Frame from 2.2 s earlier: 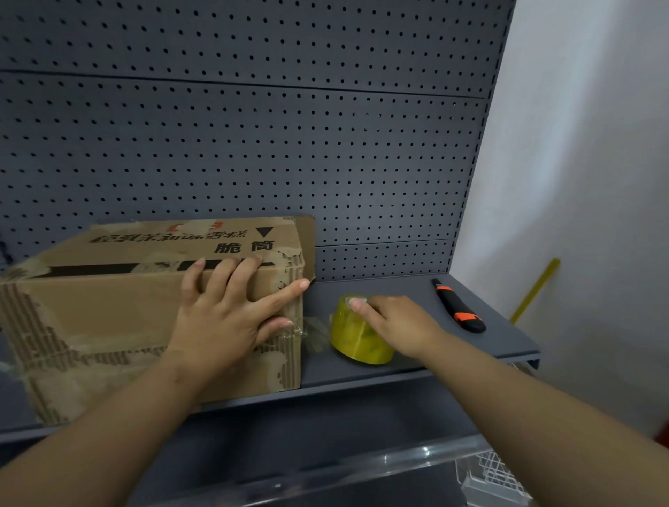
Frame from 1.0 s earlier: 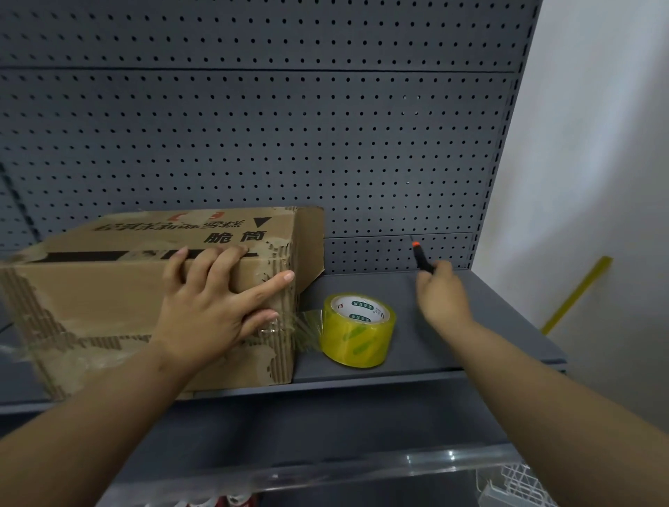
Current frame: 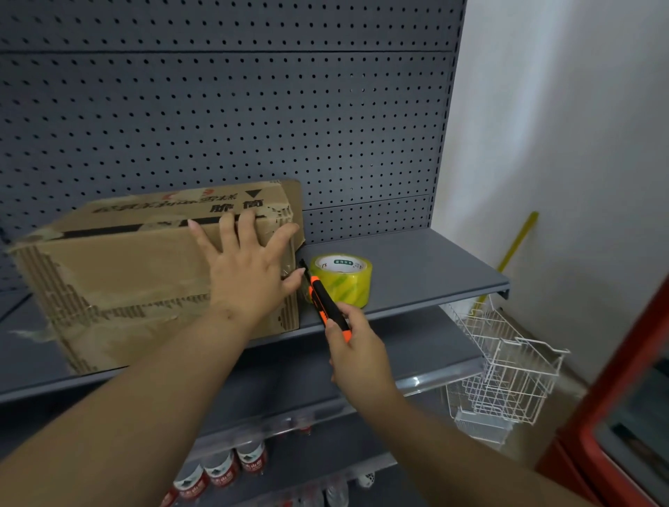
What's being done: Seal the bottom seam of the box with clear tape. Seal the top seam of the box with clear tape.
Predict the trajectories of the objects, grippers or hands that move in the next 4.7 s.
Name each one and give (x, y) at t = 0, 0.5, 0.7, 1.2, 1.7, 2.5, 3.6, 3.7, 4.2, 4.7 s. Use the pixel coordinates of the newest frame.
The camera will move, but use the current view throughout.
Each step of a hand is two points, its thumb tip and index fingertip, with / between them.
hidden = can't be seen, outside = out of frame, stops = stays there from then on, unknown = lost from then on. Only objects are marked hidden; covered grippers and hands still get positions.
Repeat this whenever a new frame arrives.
yellowish roll of clear tape: (342, 280) (342, 280) (342, 280) (342, 280) (342, 280) (354, 268) (317, 256) (318, 254) (273, 245) outside
black and orange utility knife: (326, 304) (320, 328) (325, 326) (345, 279) (362, 217) hidden hidden hidden (407, 268) (407, 268)
left hand: (299, 271)/(283, 226) (298, 271)/(284, 226) (295, 271)/(283, 225) (293, 272)/(302, 264) (308, 289)/(284, 284) (315, 296)/(290, 276) (65, 313)/(73, 309) (62, 312)/(72, 309) (67, 309)/(67, 309) (21, 301)/(41, 308)
right hand: (326, 316)/(325, 299) (324, 338)/(324, 316) (330, 332)/(328, 313) (351, 282)/(341, 265) (366, 228)/(364, 213) (357, 247)/(355, 245) (320, 249)/(349, 246) (320, 246)/(351, 244) (308, 226)/(338, 242) (116, 231)/(142, 232)

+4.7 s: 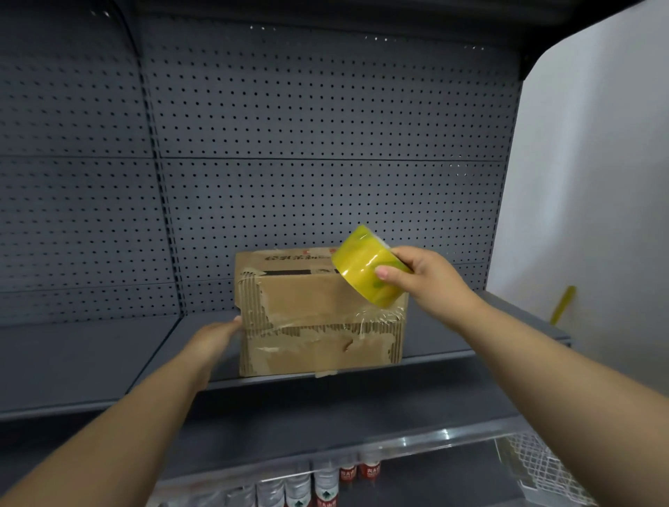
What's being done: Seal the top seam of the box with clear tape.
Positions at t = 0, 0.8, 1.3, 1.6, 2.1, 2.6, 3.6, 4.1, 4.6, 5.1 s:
yellowish roll of clear tape: (370, 266) (328, 275) (319, 277) (371, 277) (403, 306) (331, 293) (236, 347) (235, 331) (219, 325) (213, 327)
left hand: (242, 313)/(237, 321) (297, 262)/(298, 242) (286, 216)/(279, 234) (343, 217)/(319, 237) (363, 206)/(336, 220) (318, 208)/(309, 221) (256, 270)/(247, 280) (257, 270)/(248, 276) (249, 269)/(244, 273) (250, 274)/(244, 258)
right hand: (373, 267)/(373, 270) (324, 285)/(325, 281) (317, 263)/(312, 274) (359, 226)/(356, 263) (378, 333)/(376, 297) (305, 318)/(312, 289) (212, 330)/(214, 324) (215, 312)/(217, 312) (203, 309)/(210, 307) (200, 313)/(202, 312)

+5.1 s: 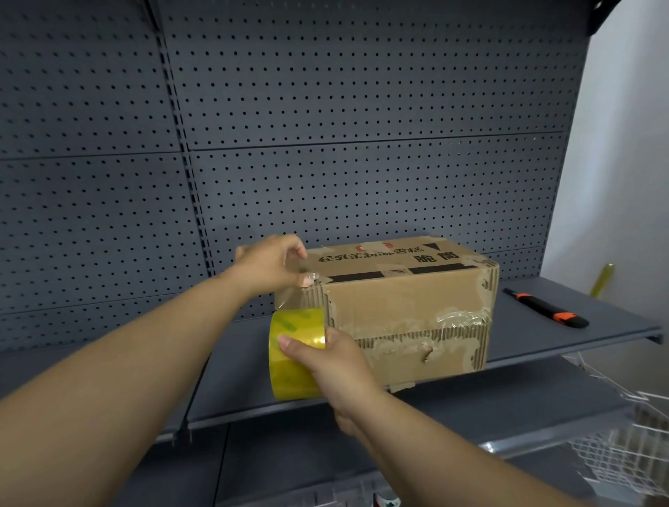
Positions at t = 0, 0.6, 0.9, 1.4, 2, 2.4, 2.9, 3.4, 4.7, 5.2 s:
brown cardboard box: (389, 312) (389, 312) (389, 312) (389, 312) (383, 285) (379, 275) (379, 275) (382, 273) (394, 266) (397, 261)
yellowish roll of clear tape: (299, 353) (308, 352) (317, 348) (310, 327) (302, 298) (303, 302) (316, 332) (319, 331) (331, 344) (335, 350)
left hand: (314, 280)/(305, 261) (338, 302)/(308, 286) (330, 296)/(316, 283) (347, 275)/(342, 257) (342, 233)/(334, 244) (337, 221)/(325, 242) (335, 219)/(332, 219) (334, 215)/(305, 224) (331, 203)/(320, 214) (329, 199)/(328, 208)
right hand: (279, 335)/(279, 333) (289, 383)/(299, 371) (301, 376)/(307, 359) (292, 335)/(297, 324) (291, 311)/(287, 283) (295, 300)/(290, 290) (307, 293)/(303, 313) (309, 287)/(309, 309) (311, 315)/(315, 324) (317, 310)/(321, 330)

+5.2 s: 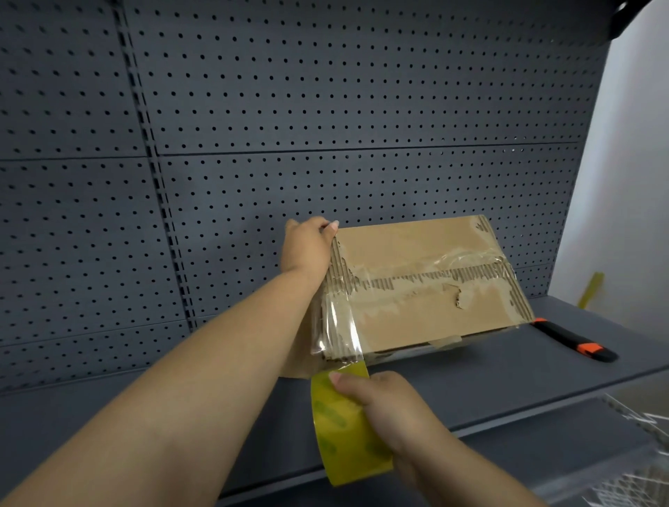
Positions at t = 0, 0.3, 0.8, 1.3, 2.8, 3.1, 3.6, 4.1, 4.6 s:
brown cardboard box: (410, 291) (413, 292) (413, 291) (418, 291) (422, 294) (421, 293) (420, 295) (416, 295) (426, 289)
yellowish roll of clear tape: (348, 423) (346, 420) (351, 412) (354, 414) (382, 413) (374, 416) (365, 409) (372, 415) (407, 401)
left hand: (332, 218)/(330, 227) (330, 217)/(344, 228) (317, 216)/(289, 222) (369, 252)/(311, 227) (350, 265)/(342, 257) (353, 262)/(327, 247) (356, 278)/(329, 254) (376, 334)/(372, 355) (372, 311)/(393, 329)
right hand: (324, 370)/(328, 391) (324, 373)/(324, 393) (332, 367)/(329, 389) (334, 364)/(330, 382) (363, 372)/(364, 393) (354, 367)/(357, 376) (354, 369)/(350, 373) (359, 360)/(356, 373) (388, 339)/(385, 360)

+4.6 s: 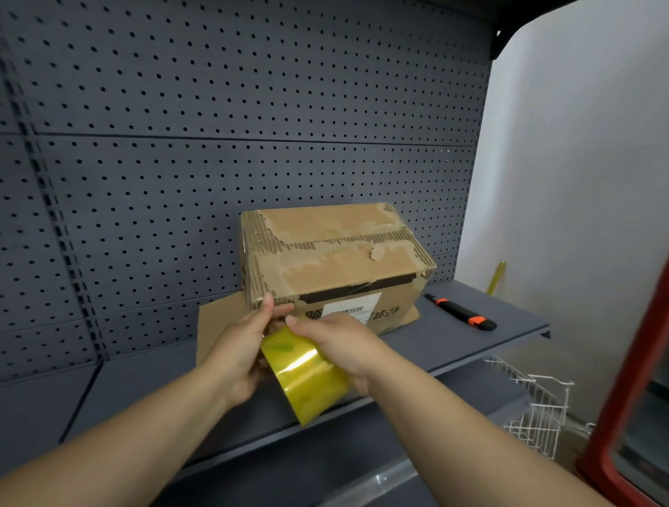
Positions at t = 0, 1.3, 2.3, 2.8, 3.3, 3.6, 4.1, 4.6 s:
brown cardboard box: (330, 272) (360, 270) (370, 264) stops
yellowish roll of clear tape: (305, 374) (320, 350) (331, 367) (323, 374) (318, 375) (326, 366) (325, 371) (323, 362)
black and orange utility knife: (462, 313) (458, 303) (353, 289) (340, 300) (339, 305) (340, 307) (350, 305) (372, 273)
left hand: (274, 293)/(297, 310) (289, 285)/(311, 300) (317, 319)/(327, 317) (311, 323)/(322, 325) (316, 330)/(322, 327) (310, 327)/(322, 325) (317, 327)/(321, 329) (328, 317)/(327, 316)
right hand: (284, 317)/(287, 339) (457, 311)/(458, 307) (355, 302)/(343, 299) (348, 308)/(327, 306) (348, 310)/(330, 309) (346, 314)/(328, 307) (354, 310)/(337, 304) (375, 284)/(361, 280)

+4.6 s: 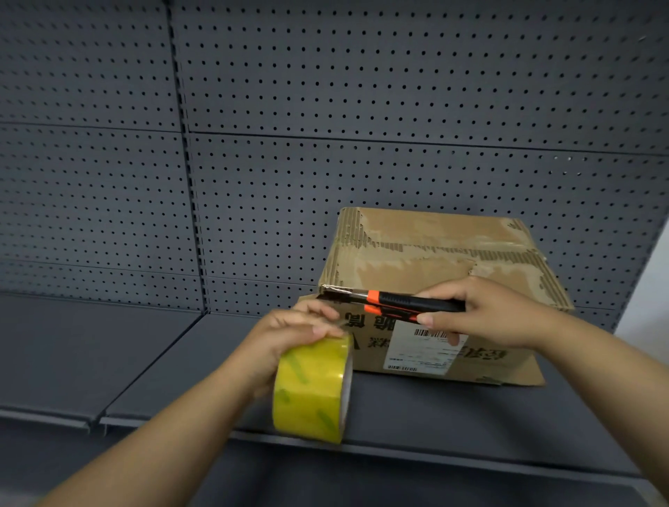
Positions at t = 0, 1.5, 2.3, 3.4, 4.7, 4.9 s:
brown cardboard box: (439, 291) (439, 291) (440, 298) (460, 311) (520, 297) (520, 297)
yellowish roll of clear tape: (313, 387) (315, 375) (353, 384) (430, 291) (514, 242) (549, 240)
black and orange utility knife: (399, 304) (421, 292) (424, 303) (625, 294) outside outside
left hand: (332, 339)/(340, 337) (337, 330)/(344, 326) (355, 329)/(365, 319) (443, 223)/(463, 233) (515, 182)/(519, 190) (558, 176)/(560, 188)
right hand: (414, 319)/(395, 309) (416, 290)/(404, 288) (417, 299)/(406, 298) (582, 283)/(567, 285) (571, 234)/(535, 252) (567, 257)/(537, 258)

